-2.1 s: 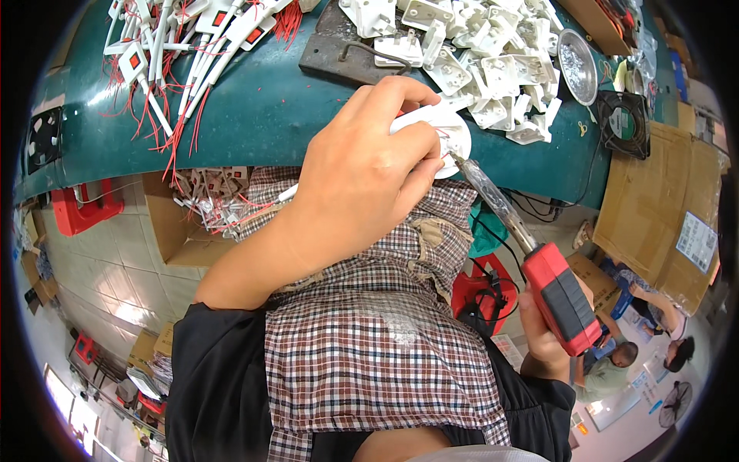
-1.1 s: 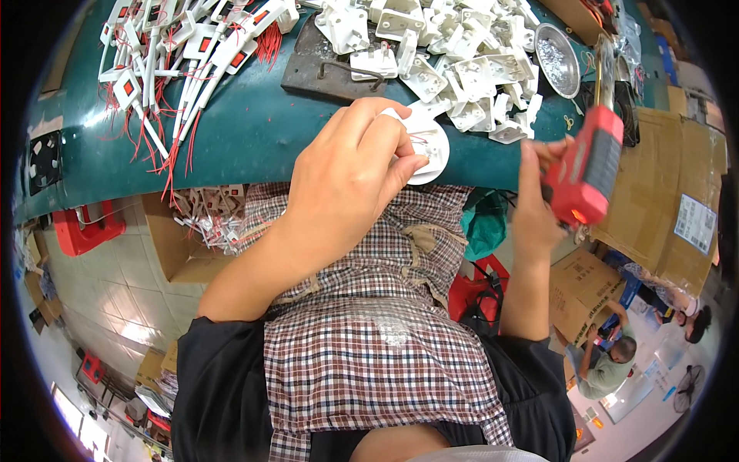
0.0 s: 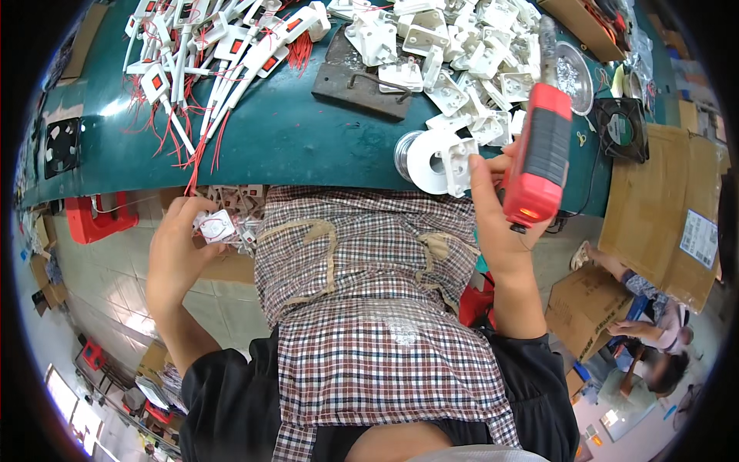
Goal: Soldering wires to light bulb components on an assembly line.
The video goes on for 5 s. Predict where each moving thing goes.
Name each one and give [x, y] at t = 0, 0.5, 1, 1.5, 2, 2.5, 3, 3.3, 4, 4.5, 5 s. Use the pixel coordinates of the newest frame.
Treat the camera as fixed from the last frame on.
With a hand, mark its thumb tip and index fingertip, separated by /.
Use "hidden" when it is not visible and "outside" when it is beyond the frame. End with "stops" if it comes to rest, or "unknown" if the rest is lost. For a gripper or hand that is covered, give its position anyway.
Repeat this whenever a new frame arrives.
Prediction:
red soldering gun: [538, 150] [486, 142] [509, 153] [598, 210] [559, 200] [479, 159] [498, 148] [507, 155] [552, 217] [559, 298] [537, 293]
white switch housing with stem and red wires: hidden hidden hidden [387, 73] [447, 165] [431, 159] [429, 167] [392, 151] [381, 182] [410, 169] [408, 167]
left hand: [221, 244]/[214, 208] [168, 137]/[162, 157] [198, 38]/[180, 29] [373, 115]/[354, 33] [461, 197]/[458, 146] [427, 193]/[434, 138] [420, 194]/[428, 137] [416, 181]/[406, 133] [413, 178]/[396, 167] [420, 163]/[410, 155] [421, 163]/[411, 156]
right hand: [478, 162]/[519, 140] [458, 163]/[507, 128] [474, 167]/[518, 144] [500, 202]/[547, 172] [462, 194]/[501, 164] [436, 186]/[496, 154] [443, 191]/[500, 147] [449, 198]/[516, 155] [477, 228]/[505, 189] [501, 306]/[513, 288] [489, 301]/[495, 286]

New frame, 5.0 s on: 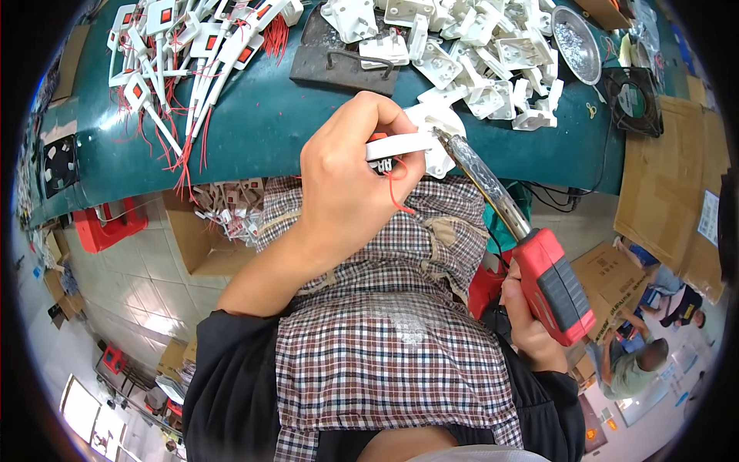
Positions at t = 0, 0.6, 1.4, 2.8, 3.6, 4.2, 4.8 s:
red soldering gun: [550, 281] [543, 282] [547, 282] [592, 246] [521, 174] [583, 230] [572, 287]
white switch housing with stem and red wires: [397, 147] [398, 143] [397, 141] [404, 144] [388, 121] [390, 123] [396, 123]
left hand: [412, 141]/[399, 134] [416, 140]/[402, 132] [415, 146]/[400, 132] [410, 152]/[407, 122] [420, 161]/[418, 150] [422, 156]/[413, 149] [425, 155]/[421, 149]
right hand: [498, 289]/[504, 273] [503, 278]/[515, 266] [505, 280]/[516, 267] [445, 213]/[521, 172] [445, 177]/[493, 145] [511, 235]/[542, 197] [521, 292]/[534, 273]

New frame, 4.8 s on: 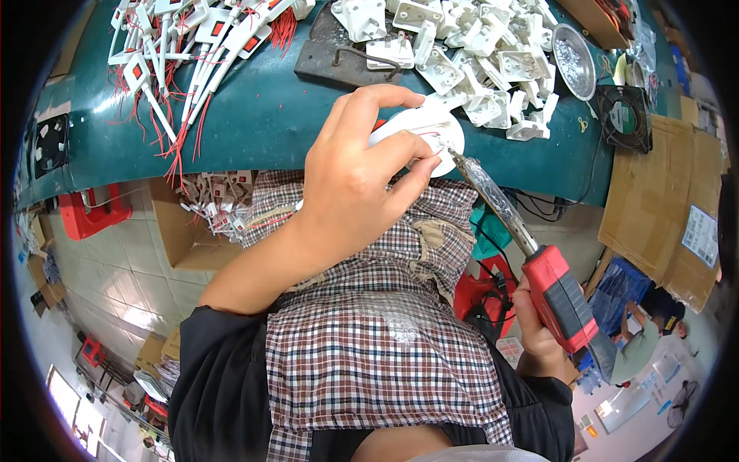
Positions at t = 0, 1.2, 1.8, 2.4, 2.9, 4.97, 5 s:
red soldering gun: [558, 292] [558, 290] [601, 286] [489, 75] [596, 118] [411, 112] [423, 107]
white switch housing with stem and red wires: [397, 125] [400, 127] [399, 126] [395, 122] [404, 126] [86, 98] [102, 97]
left hand: [423, 158]/[420, 153] [425, 161]/[423, 155] [425, 162]/[424, 155] [421, 162]/[420, 152] [428, 171]/[443, 143] [87, 126]/[88, 99] [103, 121]/[108, 87]
right hand: [508, 296]/[521, 279] [519, 292]/[532, 276] [545, 279]/[558, 258] [468, 99]/[520, 70] [531, 98]/[566, 94] [450, 128]/[457, 86] [450, 129]/[463, 85]

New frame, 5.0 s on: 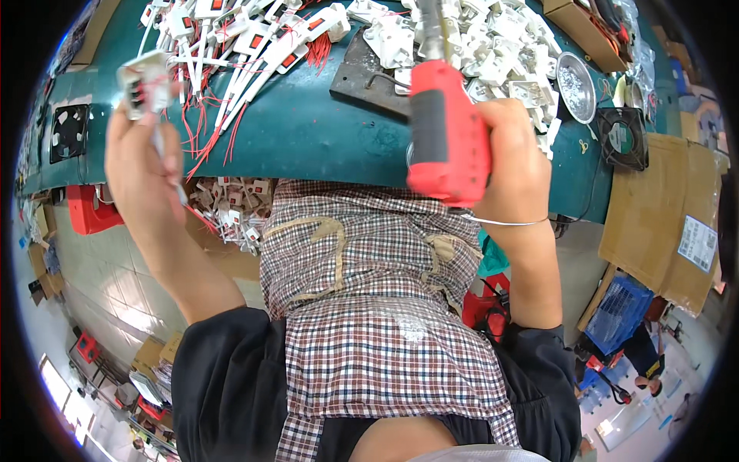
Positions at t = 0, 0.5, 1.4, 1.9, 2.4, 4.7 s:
red soldering gun: [446, 129] [495, 162] [551, 184] [552, 188] [575, 276] [560, 298]
white switch housing with stem and red wires: [146, 84] [384, 139] [430, 175] [409, 175] [414, 176] hidden
left hand: [147, 107]/[152, 76] [360, 157]/[373, 111] [447, 200]/[441, 146] [440, 192]/[422, 148] [431, 165]/[422, 151] unknown
right hand: [467, 150]/[481, 112] [445, 186]/[485, 138] [468, 185]/[502, 156] [464, 190]/[501, 162] [515, 281]/[537, 243] [507, 296]/[514, 288]

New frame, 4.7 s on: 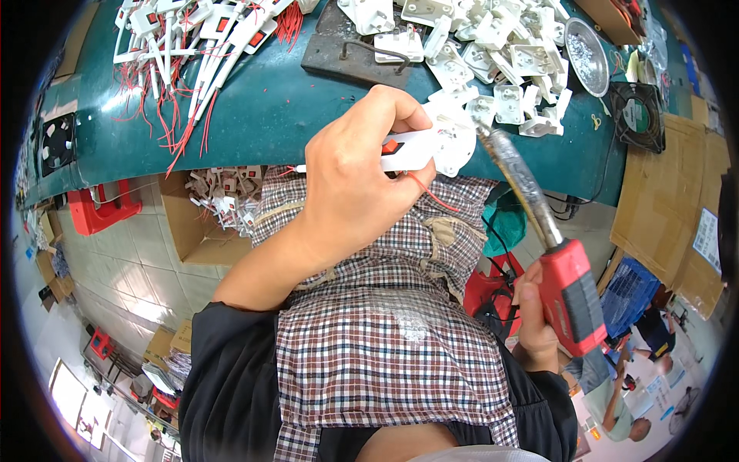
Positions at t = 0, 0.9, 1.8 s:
red soldering gun: [569, 292] [560, 205] [546, 179]
white switch housing with stem and red wires: hidden [405, 143] [398, 123]
right hand: [511, 287]/[519, 279] [464, 198]/[506, 165] [479, 186]/[517, 159]

